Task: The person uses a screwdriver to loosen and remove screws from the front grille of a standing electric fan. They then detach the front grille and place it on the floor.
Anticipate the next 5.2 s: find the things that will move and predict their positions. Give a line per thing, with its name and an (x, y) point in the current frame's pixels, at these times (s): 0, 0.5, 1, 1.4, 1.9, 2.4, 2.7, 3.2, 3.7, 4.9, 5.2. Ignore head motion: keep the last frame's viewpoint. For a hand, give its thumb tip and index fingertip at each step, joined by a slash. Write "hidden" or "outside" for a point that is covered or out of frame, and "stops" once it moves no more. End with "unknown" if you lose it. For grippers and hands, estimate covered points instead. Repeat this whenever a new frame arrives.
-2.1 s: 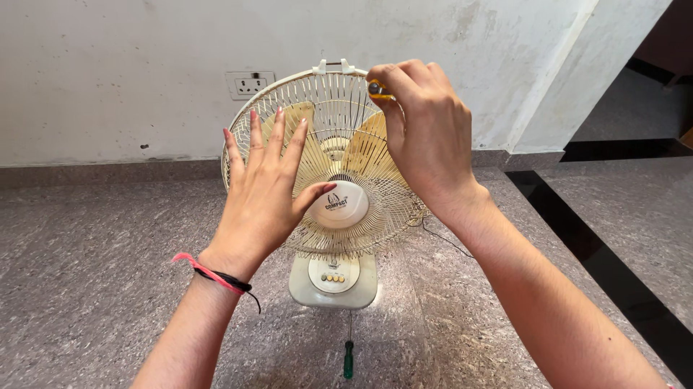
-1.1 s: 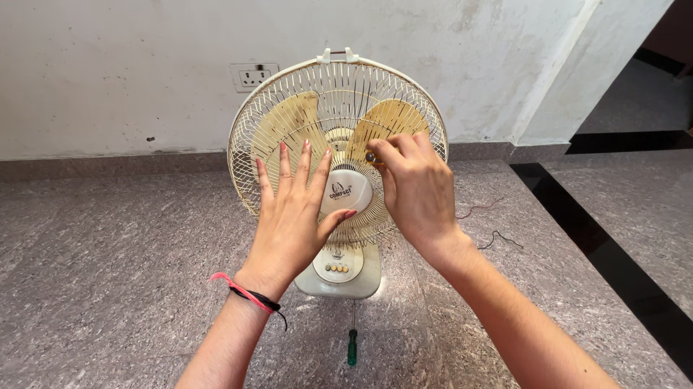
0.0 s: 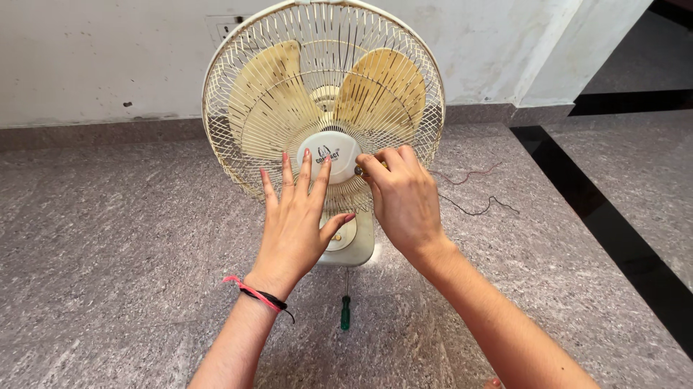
yellow-handled screwdriver: (360, 170) (357, 180) (351, 194) (351, 208) (354, 218) (355, 229) (354, 235) (355, 248) (366, 251) (376, 250) (376, 250)
left hand: (354, 216)/(325, 156) (353, 231)/(328, 173) (341, 243)/(315, 189) (341, 256)/(316, 207) (344, 268)/(322, 221) (342, 273)/(320, 230) (342, 278)/(319, 236) (347, 286)/(326, 246) (346, 287)/(326, 248) (354, 283)/(330, 252) (351, 284)/(327, 254)
right hand: (366, 175)/(361, 159) (362, 184)/(360, 169) (356, 197)/(353, 182) (355, 210)/(352, 197) (360, 222)/(357, 209) (362, 230)/(359, 224) (364, 236)/(359, 230) (362, 252)/(360, 246) (369, 253)/(378, 248) (377, 257)/(378, 255) (374, 258)/(381, 256)

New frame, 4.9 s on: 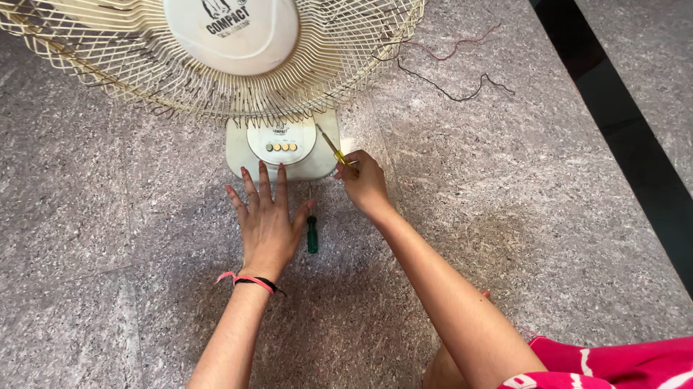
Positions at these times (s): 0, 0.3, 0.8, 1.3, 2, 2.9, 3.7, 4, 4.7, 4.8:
yellow-handled screwdriver: (340, 157) (341, 158) (355, 169) (353, 180) (342, 185) (336, 193) (336, 196) (338, 201) stops
left hand: (312, 202)/(278, 165) (308, 203)/(274, 167) (309, 206)/(274, 174) (308, 211)/(275, 180) (307, 214)/(273, 185) (308, 219)/(275, 191) stops
right hand: (341, 166)/(344, 163) (338, 168)/(347, 164) (355, 177)/(361, 173) (353, 190)/(361, 186) (344, 195)/(349, 191) (338, 202)/(344, 199) (336, 207)/(341, 205) (339, 210)/(345, 207) stops

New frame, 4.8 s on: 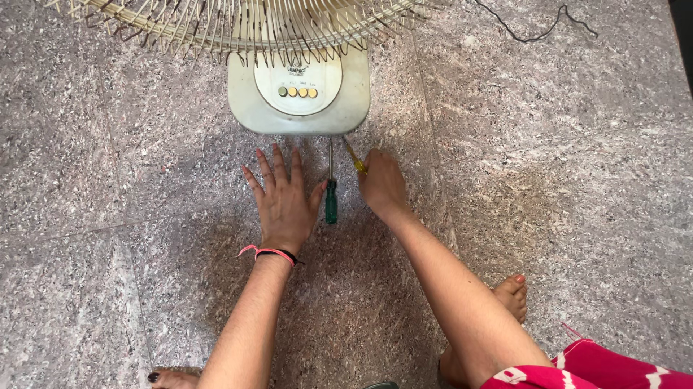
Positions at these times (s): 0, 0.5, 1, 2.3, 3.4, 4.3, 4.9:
green-handled screwdriver: (331, 184) (331, 184) (333, 182) (348, 168) (382, 135) outside hidden
left hand: (325, 183)/(291, 149) (325, 184)/(292, 148) (324, 184)/(292, 148) (328, 173)/(290, 126) (345, 147)/(285, 50) unknown
right hand: (362, 175)/(367, 170) (337, 176)/(352, 176) (325, 191)/(342, 194) (341, 177)/(355, 169) (367, 133)/(386, 119) outside outside

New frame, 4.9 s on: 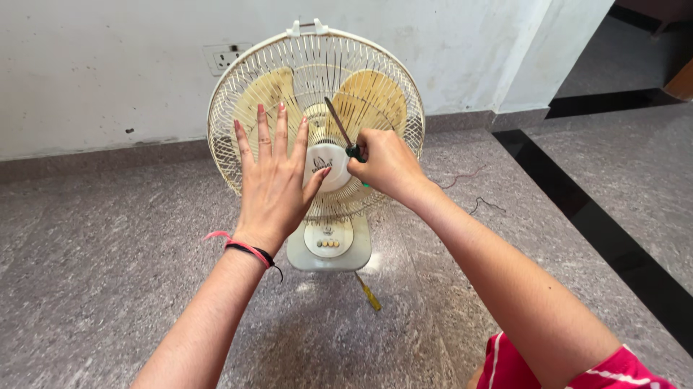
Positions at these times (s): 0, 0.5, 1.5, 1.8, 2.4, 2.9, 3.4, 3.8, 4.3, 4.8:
green-handled screwdriver: (352, 150) (349, 114) (371, 48) (365, 42) (353, 22) (356, 28) (387, 21) (385, 19) stops
left hand: (327, 172)/(301, 118) (328, 130)/(296, 81) (340, 66)/(300, 10) (331, 62)/(320, 30) (305, 35)/(312, 27) (309, 43)/(309, 31) (318, 51)/(275, 19) (319, 55)/(273, 24) (323, 64)/(276, 30) (327, 67)/(278, 32)
right hand: (352, 164)/(364, 155) (349, 127)/(359, 118) (382, 57)/(383, 46) (376, 48)/(377, 39) (378, 31)/(385, 4) (399, 5)/(393, 17) (431, 2)/(427, 8) (428, 1)/(427, 4) (422, 3)/outside (420, 2)/outside

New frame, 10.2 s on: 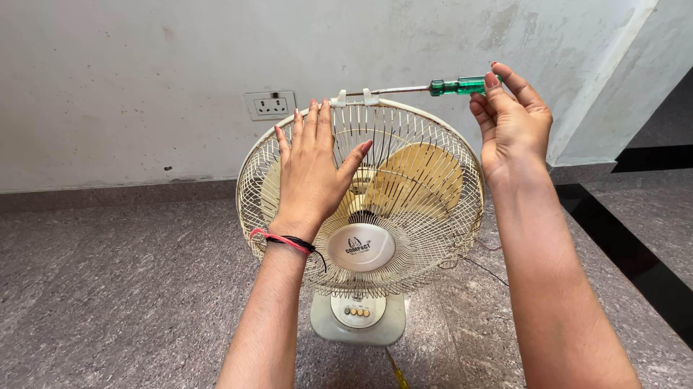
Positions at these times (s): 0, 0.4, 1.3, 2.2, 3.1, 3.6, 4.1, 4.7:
left hand: (370, 146)/(321, 103) (370, 145)/(320, 103) (369, 145)/(320, 102) (368, 145)/(319, 102) (373, 155)/(320, 103) (373, 160)/(321, 105) unknown

